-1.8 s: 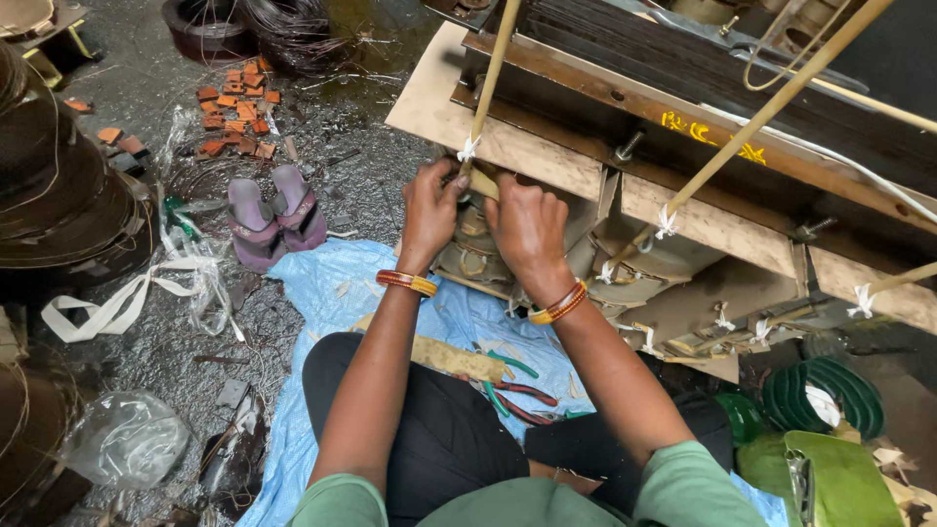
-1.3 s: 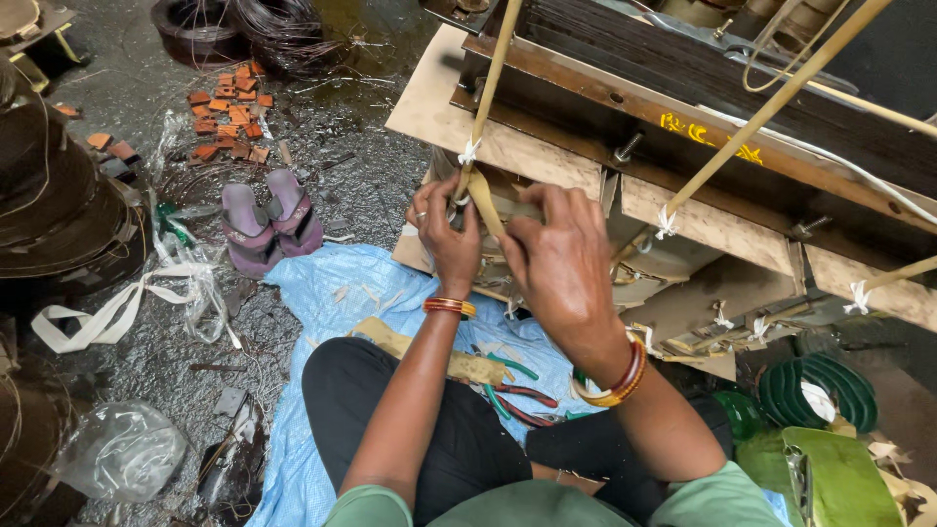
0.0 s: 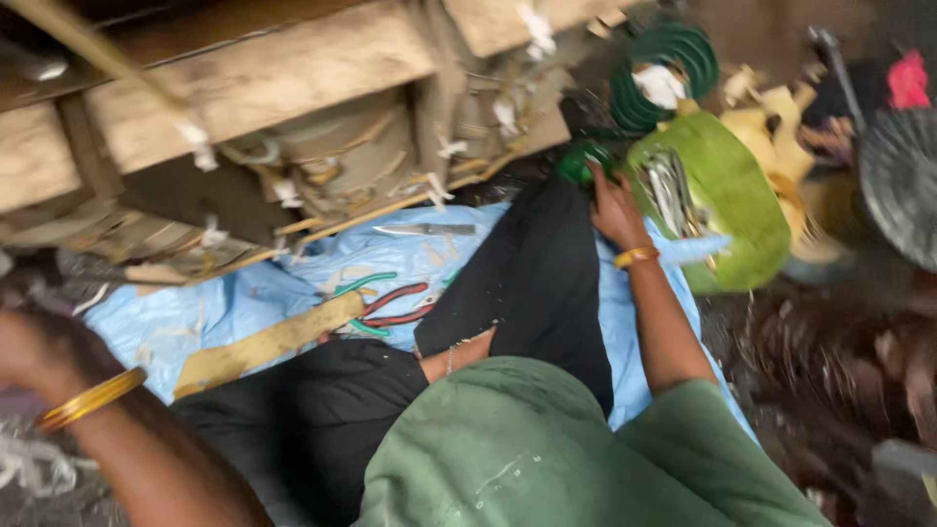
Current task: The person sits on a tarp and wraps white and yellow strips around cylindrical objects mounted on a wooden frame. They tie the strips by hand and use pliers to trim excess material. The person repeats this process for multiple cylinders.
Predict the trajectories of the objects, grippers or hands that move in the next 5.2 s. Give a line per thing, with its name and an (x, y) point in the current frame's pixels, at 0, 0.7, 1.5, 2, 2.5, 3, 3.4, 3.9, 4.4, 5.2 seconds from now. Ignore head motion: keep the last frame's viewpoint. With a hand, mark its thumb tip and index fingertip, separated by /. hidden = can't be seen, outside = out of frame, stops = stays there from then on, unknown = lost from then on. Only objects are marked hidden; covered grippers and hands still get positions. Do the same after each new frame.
short tan paper strip: hidden outside (58, 123) (44, 163) outside (32, 176) (6, 185) (9, 166) (27, 199) (50, 177)
left hand: outside outside/(7, 179) (25, 138)/(42, 119) (20, 131)/(37, 119) outside outside outside outside/(33, 152) outside/(4, 138) (5, 156)/(36, 154)
right hand: (596, 204)/(592, 159) (543, 144)/(519, 99) (91, 175)/(44, 134) (93, 199)/(108, 158) outside (44, 255)/(25, 230) (65, 232)/(41, 214) outside (45, 212)/(87, 194) (62, 296)/(40, 273)

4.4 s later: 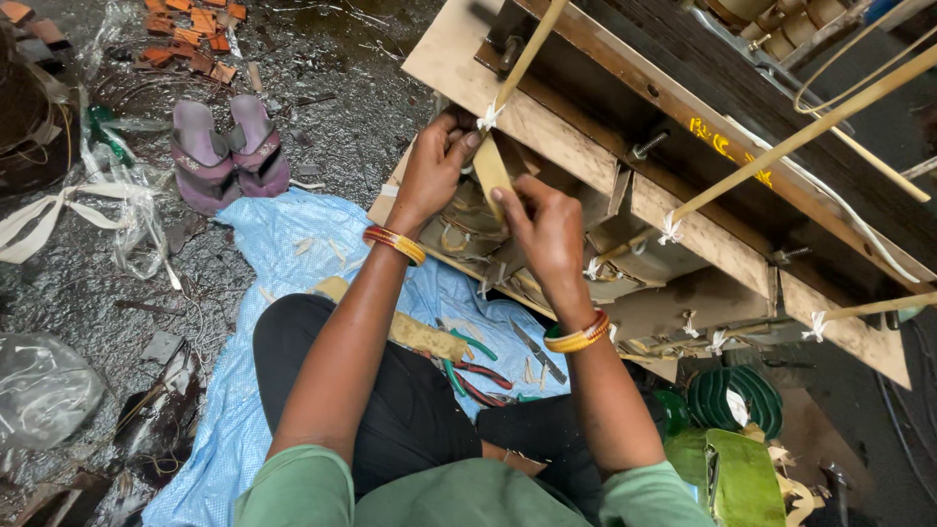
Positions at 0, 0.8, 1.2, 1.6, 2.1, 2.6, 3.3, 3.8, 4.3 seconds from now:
short tan paper strip: (492, 173) (468, 161) (461, 150) (478, 148) (488, 150) (495, 141) hidden hidden hidden
left hand: (480, 134)/(479, 134) (470, 139)/(476, 149) (460, 132)/(467, 141) (474, 133)/(469, 150) (489, 136)/(495, 143) (492, 133)/(498, 142) (473, 166)/(462, 157) (480, 137)/(488, 144) (436, 167)/(439, 133)
right hand: (497, 186)/(508, 194) (490, 230)/(496, 213) (513, 227)/(515, 211) (516, 212)/(504, 178) (500, 197)/(489, 179) (507, 191)/(497, 177) (451, 168)/(443, 153) (491, 175)/(482, 164) (461, 173)/(465, 157)

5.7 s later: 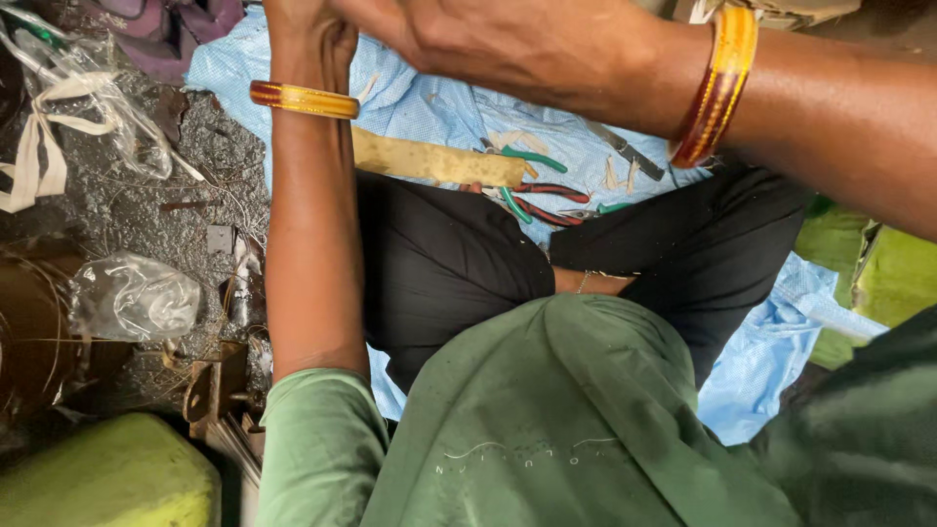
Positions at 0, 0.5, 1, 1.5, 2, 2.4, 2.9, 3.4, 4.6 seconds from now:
long yellow paper strip: (433, 161) (433, 161) (408, 151) (647, 209) (673, 222) (700, 236) (701, 251) (668, 242) (417, 291)

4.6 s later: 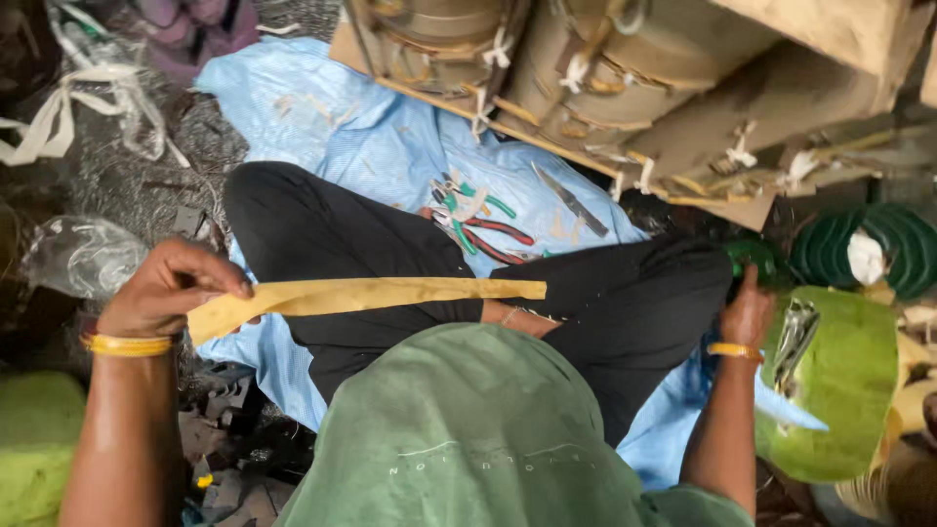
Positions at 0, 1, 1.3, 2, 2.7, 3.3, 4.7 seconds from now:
long yellow paper strip: (359, 294) (391, 290) (417, 291) (414, 255) (446, 208) (441, 202) (439, 198)
left hand: (218, 291)/(236, 286) (431, 180)/(440, 185) (462, 195)/(476, 193) (401, 148)/(408, 130) (422, 100)/(420, 91) (441, 102)/(444, 82) (424, 116)/(416, 93)
right hand: (734, 297)/(746, 259) (701, 239)/(710, 203) (525, 228)/(501, 216) (479, 179)/(455, 153) (449, 106)/(455, 99) (436, 102)/(436, 86) (446, 116)/(438, 105)

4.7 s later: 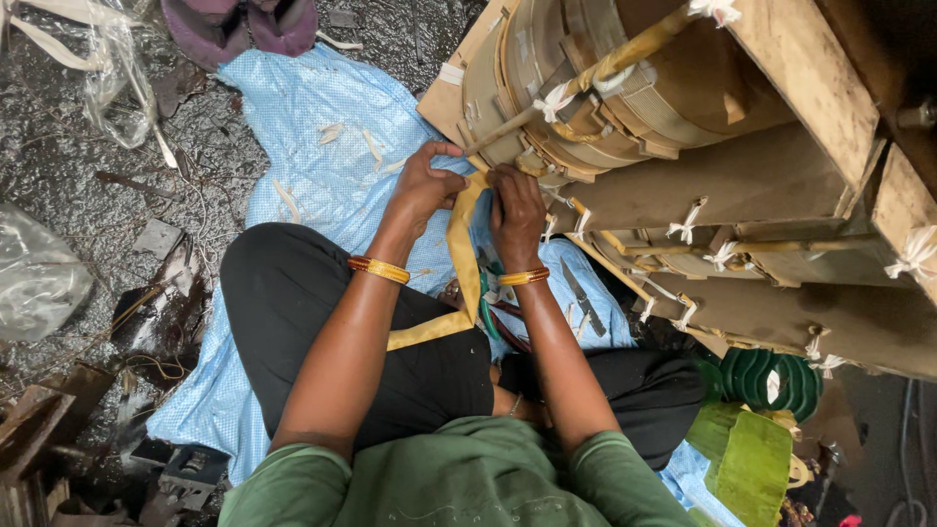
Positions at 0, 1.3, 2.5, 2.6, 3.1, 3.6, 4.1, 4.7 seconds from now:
long yellow paper strip: (464, 263) (454, 242) (466, 221) (450, 212) (446, 188) (416, 193) (423, 195) (479, 213)
left hand: (470, 179)/(464, 152) (482, 144)/(474, 132) (458, 162)/(474, 123) (469, 160)/(484, 121) (456, 170)/(449, 153) (448, 183)/(425, 146) (482, 142)/(488, 171) (477, 145)/(469, 118)
right hand: (495, 189)/(493, 177) (477, 180)/(487, 164) (468, 158)/(479, 136) (466, 161)/(473, 143) (472, 162)/(470, 151) (471, 155)/(470, 144) (467, 165)/(465, 146) (474, 142)/(473, 136)

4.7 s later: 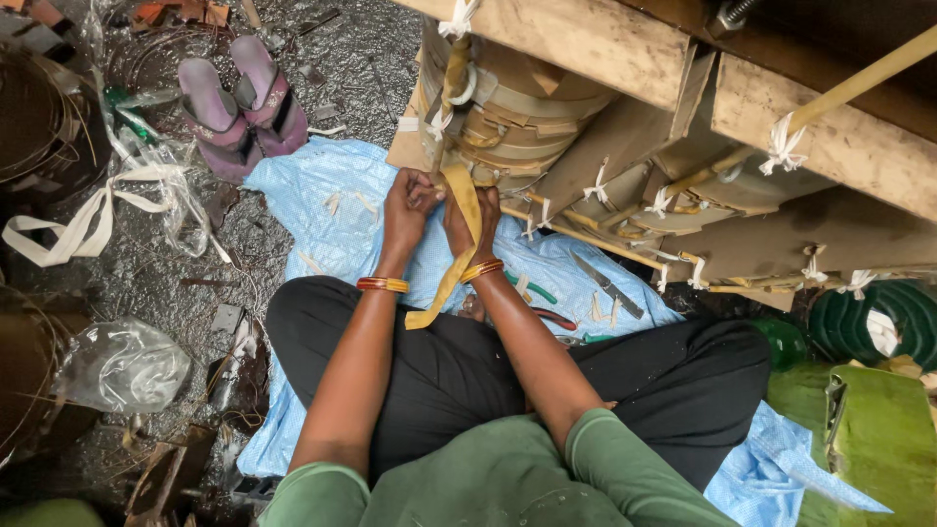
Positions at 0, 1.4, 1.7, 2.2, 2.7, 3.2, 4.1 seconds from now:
long yellow paper strip: (468, 234) (428, 228) (422, 192) (427, 208) (425, 230) (436, 210) (446, 231)
left hand: (447, 178)/(434, 158) (426, 198)/(427, 177) (392, 215)/(387, 207) (448, 203)/(447, 201) (442, 164)/(455, 183) (443, 182)/(445, 158) (429, 176)/(443, 154)
right hand: (445, 176)/(444, 171) (450, 186)/(448, 183) (439, 183)/(436, 175) (435, 191)/(431, 175) (443, 196)/(438, 179) (448, 185)/(455, 165) (442, 191)/(445, 182)

